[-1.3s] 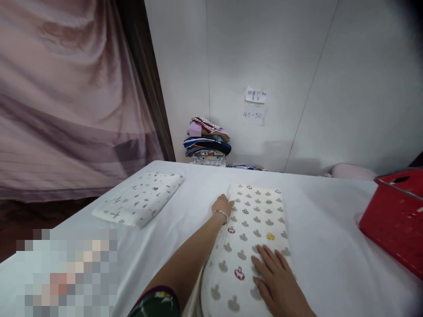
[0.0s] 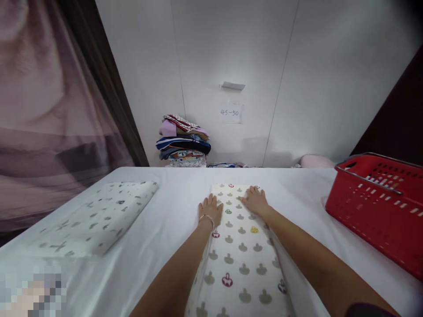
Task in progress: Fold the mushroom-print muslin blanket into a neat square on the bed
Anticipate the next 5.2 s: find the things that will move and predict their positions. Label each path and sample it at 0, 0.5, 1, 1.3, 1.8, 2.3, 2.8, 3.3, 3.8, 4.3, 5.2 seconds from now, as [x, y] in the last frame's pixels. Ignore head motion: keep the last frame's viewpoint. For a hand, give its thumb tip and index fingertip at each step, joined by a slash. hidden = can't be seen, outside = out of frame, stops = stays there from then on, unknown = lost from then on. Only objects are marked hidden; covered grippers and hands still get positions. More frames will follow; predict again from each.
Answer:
cream mushroom-print blanket: [238, 245] [239, 246] [240, 251] [241, 259] [238, 260] [238, 262] [238, 263] [238, 267] [238, 260] stops
left hand: [221, 205]/[215, 197] [221, 204]/[216, 197] [214, 241]/[215, 226] [192, 310]/[208, 296] outside outside outside [196, 270]/[196, 266] [208, 259]/[201, 259] [207, 262]/[203, 257] [202, 260]/[200, 253]
right hand: [241, 197]/[247, 190] [232, 202]/[233, 195] outside outside outside outside outside outside outside outside outside/[237, 300]

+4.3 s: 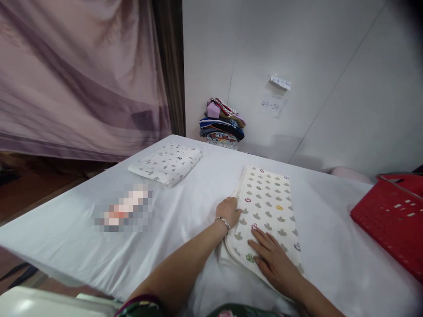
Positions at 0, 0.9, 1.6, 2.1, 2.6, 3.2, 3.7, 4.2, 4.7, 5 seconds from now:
left hand: [239, 210]/[236, 207] [235, 208]/[233, 205] [236, 201]/[234, 199] [237, 195]/[236, 193] [241, 188]/[238, 186] [247, 173]/[242, 175] [246, 170]/[242, 171] [248, 178]/[243, 172] [232, 231]/[239, 227] [221, 233]/[227, 231]
right hand: [258, 258]/[248, 243] [266, 251]/[258, 237] [268, 245]/[262, 231] [269, 246]/[263, 232] [272, 222]/[268, 209] [268, 220]/[268, 208] [268, 221]/[267, 208] [269, 218]/[268, 207] [273, 250]/[266, 233] [281, 303]/[266, 274]

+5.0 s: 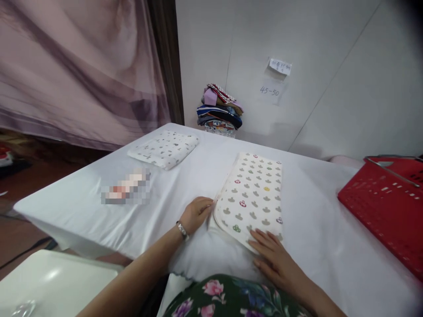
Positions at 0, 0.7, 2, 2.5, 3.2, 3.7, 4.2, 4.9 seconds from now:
left hand: [210, 208]/[216, 207] [211, 219]/[209, 224] [224, 191]/[220, 193] [225, 191]/[224, 191] [229, 184]/[226, 186] [227, 184]/[223, 180] stops
right hand: [258, 261]/[248, 241] [228, 242]/[224, 223] [232, 239]/[223, 227] [233, 239]/[224, 228] [232, 238]/[225, 228] [233, 239]/[224, 229] [233, 239]/[224, 228] [241, 222]/[234, 213]

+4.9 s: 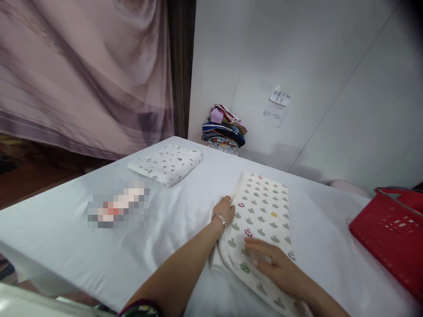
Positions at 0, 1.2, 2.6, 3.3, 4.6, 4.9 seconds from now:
right hand: [254, 259]/[245, 247] [244, 182]/[240, 183] [242, 189]/[239, 190] [239, 190]/[234, 186] [257, 236]/[254, 221] [272, 315]/[263, 274]

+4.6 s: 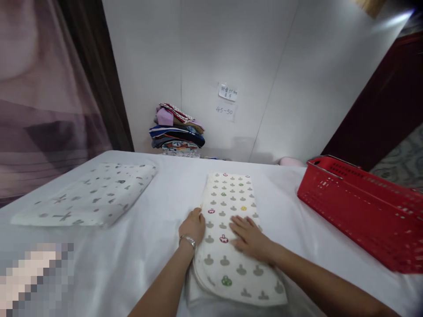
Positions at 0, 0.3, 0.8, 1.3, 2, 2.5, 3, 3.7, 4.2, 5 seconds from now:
cream mushroom-print blanket: [231, 225] [231, 225] [234, 227] [235, 231] [234, 229] [233, 230] [233, 230] [234, 229] [243, 242] [233, 203]
left hand: [200, 215]/[200, 211] [202, 215]/[200, 211] [199, 254]/[193, 236] [184, 284]/[202, 265] [191, 272]/[208, 264] [188, 277]/[210, 262] [191, 276]/[211, 260] [194, 274]/[210, 262] [210, 278]/[216, 267] [213, 182]/[210, 181]
right hand: [233, 242]/[228, 225] outside/[246, 280] [274, 314]/[259, 287] [290, 308]/[273, 286] [276, 279]/[264, 264] [274, 288]/[265, 262] [273, 290]/[263, 262] [272, 289]/[262, 267] [293, 279]/[279, 261] [253, 188]/[253, 181]

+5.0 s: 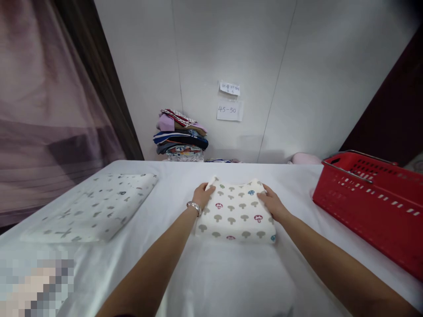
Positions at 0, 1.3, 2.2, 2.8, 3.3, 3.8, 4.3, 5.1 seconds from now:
cream mushroom-print blanket: [236, 211] [237, 213] [261, 233] stops
left hand: [213, 189]/[211, 188] [211, 209]/[202, 206] [253, 280]/[248, 287] [243, 228]/[235, 226] [240, 227]/[233, 230] [236, 229]/[234, 227] [236, 231]/[234, 229] [232, 224]/[231, 214]
right hand: [258, 194]/[259, 186] [259, 214]/[261, 201] [258, 234]/[253, 219] [258, 198]/[256, 189] [254, 187]/[254, 191] [253, 192]/[243, 186] [253, 193]/[248, 194] [246, 192]/[241, 186]

